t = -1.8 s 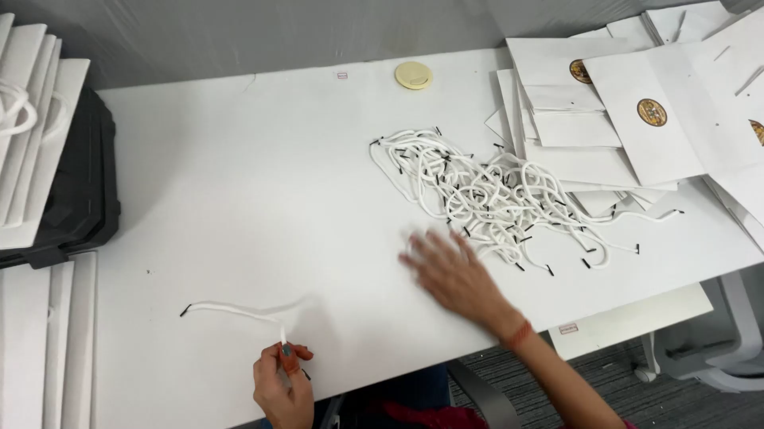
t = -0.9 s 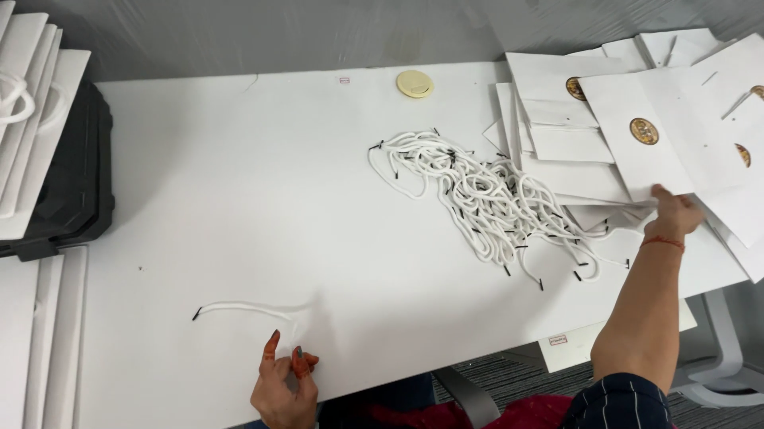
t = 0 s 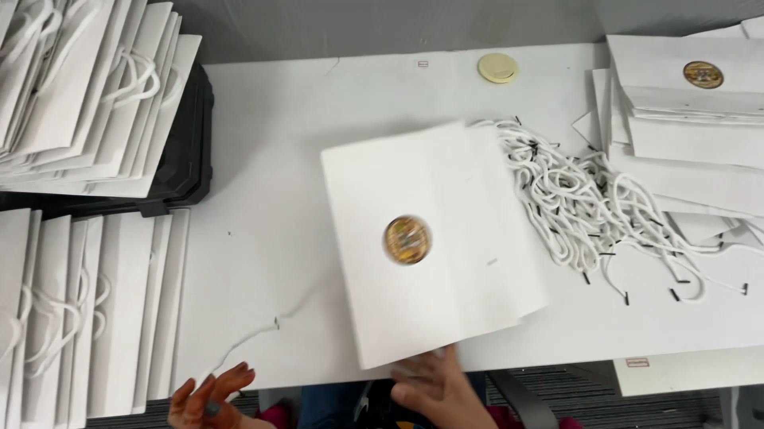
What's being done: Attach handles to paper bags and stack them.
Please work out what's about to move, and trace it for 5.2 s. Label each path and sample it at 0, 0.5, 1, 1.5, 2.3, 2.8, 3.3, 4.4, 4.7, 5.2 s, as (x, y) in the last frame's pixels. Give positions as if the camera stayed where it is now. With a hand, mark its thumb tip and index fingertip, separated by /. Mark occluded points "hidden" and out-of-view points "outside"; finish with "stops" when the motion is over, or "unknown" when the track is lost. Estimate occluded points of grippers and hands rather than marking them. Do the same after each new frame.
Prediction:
white paper bag with round logo: (430, 241) (382, 254) (382, 254) (388, 261) (376, 280) (388, 316) (396, 325) (389, 329) (390, 331) (394, 333)
white cord handle with black tips: (236, 346) (410, 345) (406, 334) (537, 322) (526, 350) (464, 333) (491, 344) (454, 333) (447, 330) (524, 347)
left hand: (199, 399)/(210, 371) (400, 400)/(404, 392) (331, 322)/(333, 305) (347, 312)/(320, 287) (435, 278)/(402, 234) (412, 278)/(389, 272) (421, 295)/(413, 282) (406, 334)/(418, 324) (417, 318)/(413, 319) (379, 320)/(373, 313)
right hand: (400, 370)/(444, 320) (399, 400)/(398, 334) (478, 356)/(480, 348) (570, 312)/(571, 301) (553, 329)/(562, 325) (433, 308)/(435, 295) (438, 301)/(440, 291) (439, 331)/(443, 317) (438, 336)/(447, 305) (631, 380)/(618, 379)

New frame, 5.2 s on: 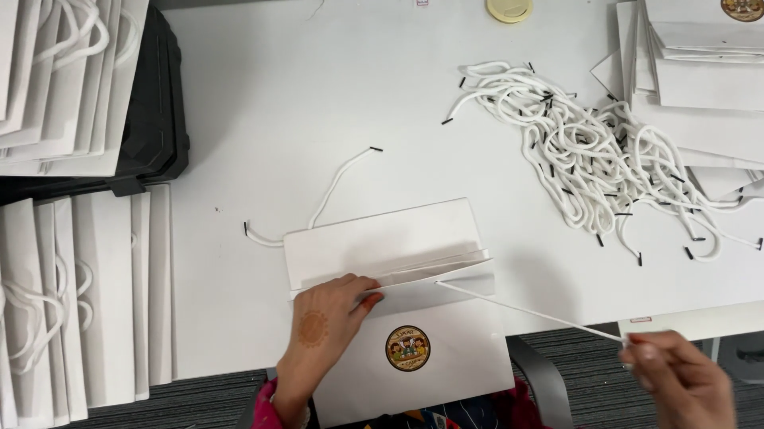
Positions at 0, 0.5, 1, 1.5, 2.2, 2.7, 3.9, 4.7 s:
white paper bag with round logo: (396, 310) (403, 302) (434, 289) (432, 288) (431, 290) (428, 289) (434, 284) (433, 285)
white cord handle with black tips: (531, 313) (518, 305) (498, 291) (491, 297) (484, 302) (478, 302) (435, 318) (450, 320)
white cord handle with black tips: (315, 214) (315, 214) (315, 214) (315, 214) (315, 214) (315, 214) (317, 214) (432, 380)
left hand: (380, 297)/(373, 290) (354, 290)/(351, 282) (379, 285)/(390, 268) (379, 288)/(390, 272) (381, 299)/(394, 283) (390, 289)/(390, 278) (260, 257)/(261, 240) (416, 367)/(421, 352)

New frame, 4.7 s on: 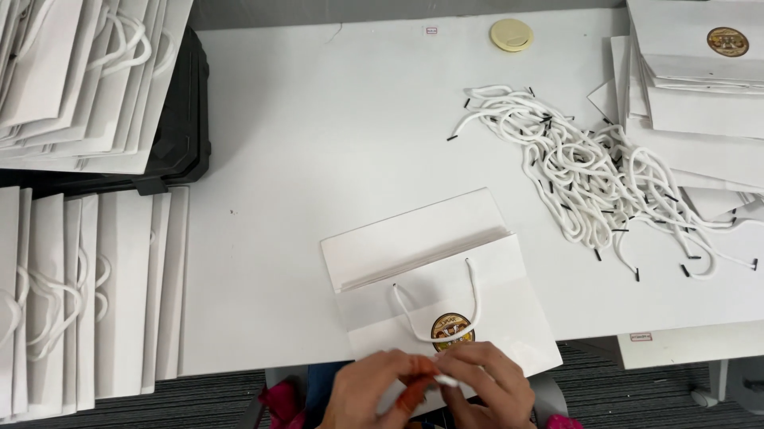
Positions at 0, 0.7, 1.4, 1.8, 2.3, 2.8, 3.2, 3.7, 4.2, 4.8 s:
white paper bag with round logo: (439, 298) (439, 298) (442, 303) (441, 303) (420, 314) (407, 322) stops
white cord handle with black tips: (444, 380) (439, 318) (459, 249) (464, 254) (644, 263) (529, 281) (523, 292) (519, 296) stops
left hand: (422, 382)/(427, 366) (321, 311)/(321, 293) (412, 280)/(385, 235) (442, 286)/(425, 252) (418, 331)/(444, 304) (427, 318)/(423, 305) (426, 356)/(438, 314) (426, 364)/(439, 337) (423, 361)/(423, 329) (427, 369)/(426, 339)
right hand: (441, 383)/(439, 358) (555, 340)/(558, 336) (532, 297)/(529, 268) (557, 292)/(544, 271) (736, 315)/(750, 316) (526, 308)/(536, 287) (482, 311)/(490, 297) (477, 321)/(485, 318) (482, 332)/(449, 305) (472, 339)/(453, 325)

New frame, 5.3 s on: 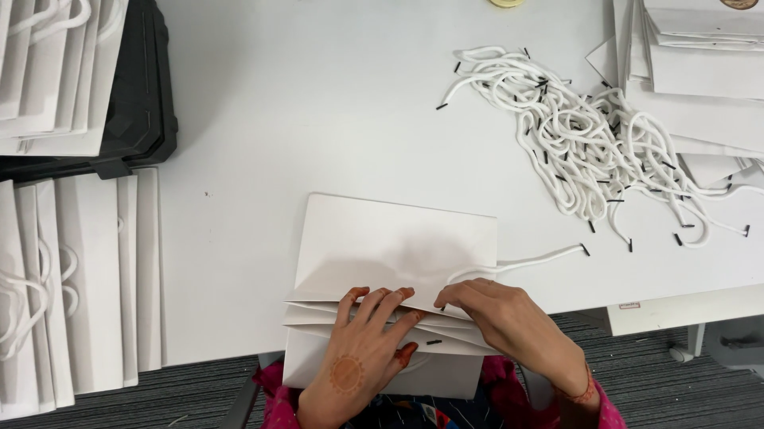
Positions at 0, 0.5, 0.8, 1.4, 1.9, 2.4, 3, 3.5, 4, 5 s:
white cord handle with black tips: (501, 267) (499, 268) (497, 269) (497, 269) (498, 269) (495, 272) (520, 295) (548, 264) (574, 235) (387, 255)
left hand: (413, 349)/(415, 314) (411, 348)/(422, 317) (413, 346)/(420, 316) (415, 346)/(415, 314) (416, 346)/(412, 322) (416, 348)/(413, 321) (401, 338)/(387, 316) (332, 306)/(325, 306) (357, 310)/(354, 302) (360, 319)/(353, 306)
right hand: (459, 308)/(444, 296) (446, 311)/(436, 295) (455, 326)/(438, 303) (465, 325)/(433, 299) (448, 329)/(442, 315) (449, 330)/(438, 303) (538, 288)/(548, 298) unknown

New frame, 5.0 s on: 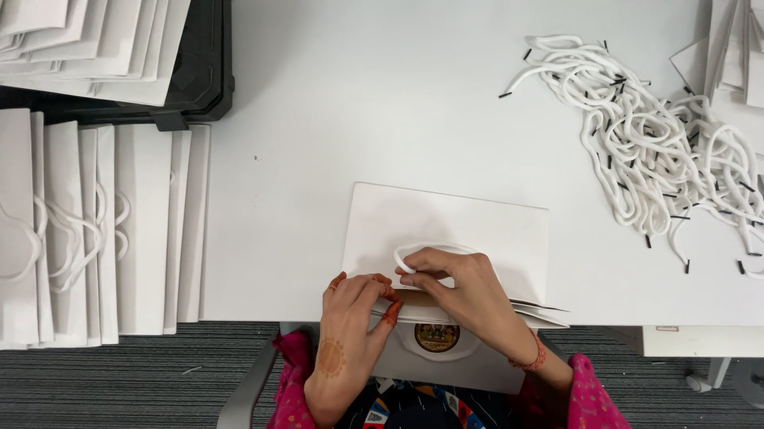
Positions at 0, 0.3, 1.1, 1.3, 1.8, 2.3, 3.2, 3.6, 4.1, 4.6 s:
white paper bag with round logo: (445, 288) (446, 289) (446, 291) (444, 290) (447, 291) (445, 293) (437, 292) (434, 288) (442, 283) outside
white cord handle with black tips: (436, 359) (436, 359) (436, 359) (436, 359) (436, 359) (436, 359) (420, 323) (435, 319) (428, 317) outside
white cord handle with black tips: (430, 247) (412, 250) (433, 248) (438, 249) (441, 250) (440, 251) (430, 316) (447, 316) (446, 312) hidden
left hand: (395, 308)/(390, 294) (394, 308)/(390, 296) (394, 308)/(389, 295) (396, 305)/(391, 292) (393, 306)/(389, 297) (384, 306)/(387, 298) (373, 261)/(341, 239) (341, 299)/(300, 278) (353, 304)/(343, 302) outside
right hand: (409, 280)/(405, 269) (401, 277)/(401, 262) (410, 299)/(406, 265) (421, 299)/(420, 265) (417, 304)/(409, 283) (418, 308)/(414, 292) (411, 350)/(421, 319) (432, 327)/(435, 310) (442, 312)/(451, 302) (512, 266)/(524, 237)

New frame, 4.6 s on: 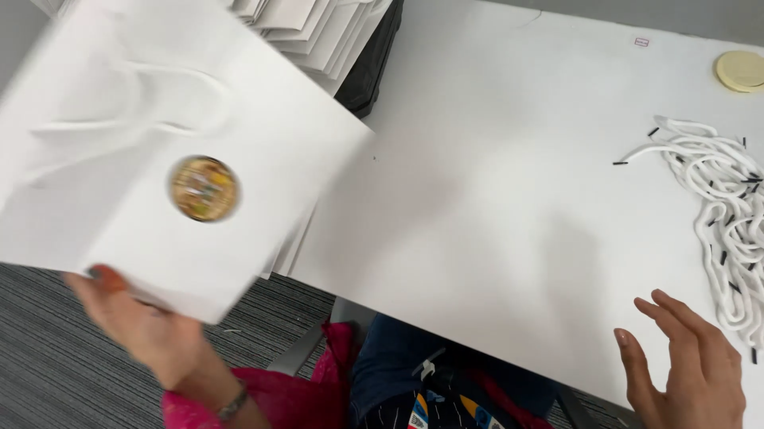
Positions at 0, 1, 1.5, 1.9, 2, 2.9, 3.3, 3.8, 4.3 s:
white paper bag with round logo: (167, 161) (68, 109) hidden hidden hidden hidden hidden hidden hidden
white cord handle with black tips: (203, 125) (57, 81) hidden hidden hidden hidden hidden hidden hidden
white paper bag with round logo: hidden hidden outside outside outside hidden (556, 263) (561, 257) (548, 241)
white cord handle with black tips: (671, 148) (671, 148) (671, 148) (671, 148) (671, 148) (671, 148) (671, 148) (738, 138) outside
left hand: (99, 270)/(80, 239) (49, 181)/(62, 185) unknown
right hand: (623, 336)/(645, 311) (591, 332)/(599, 306) (745, 336)/(763, 315) outside outside outside (489, 297)/(499, 272) (675, 159)/(681, 156) outside

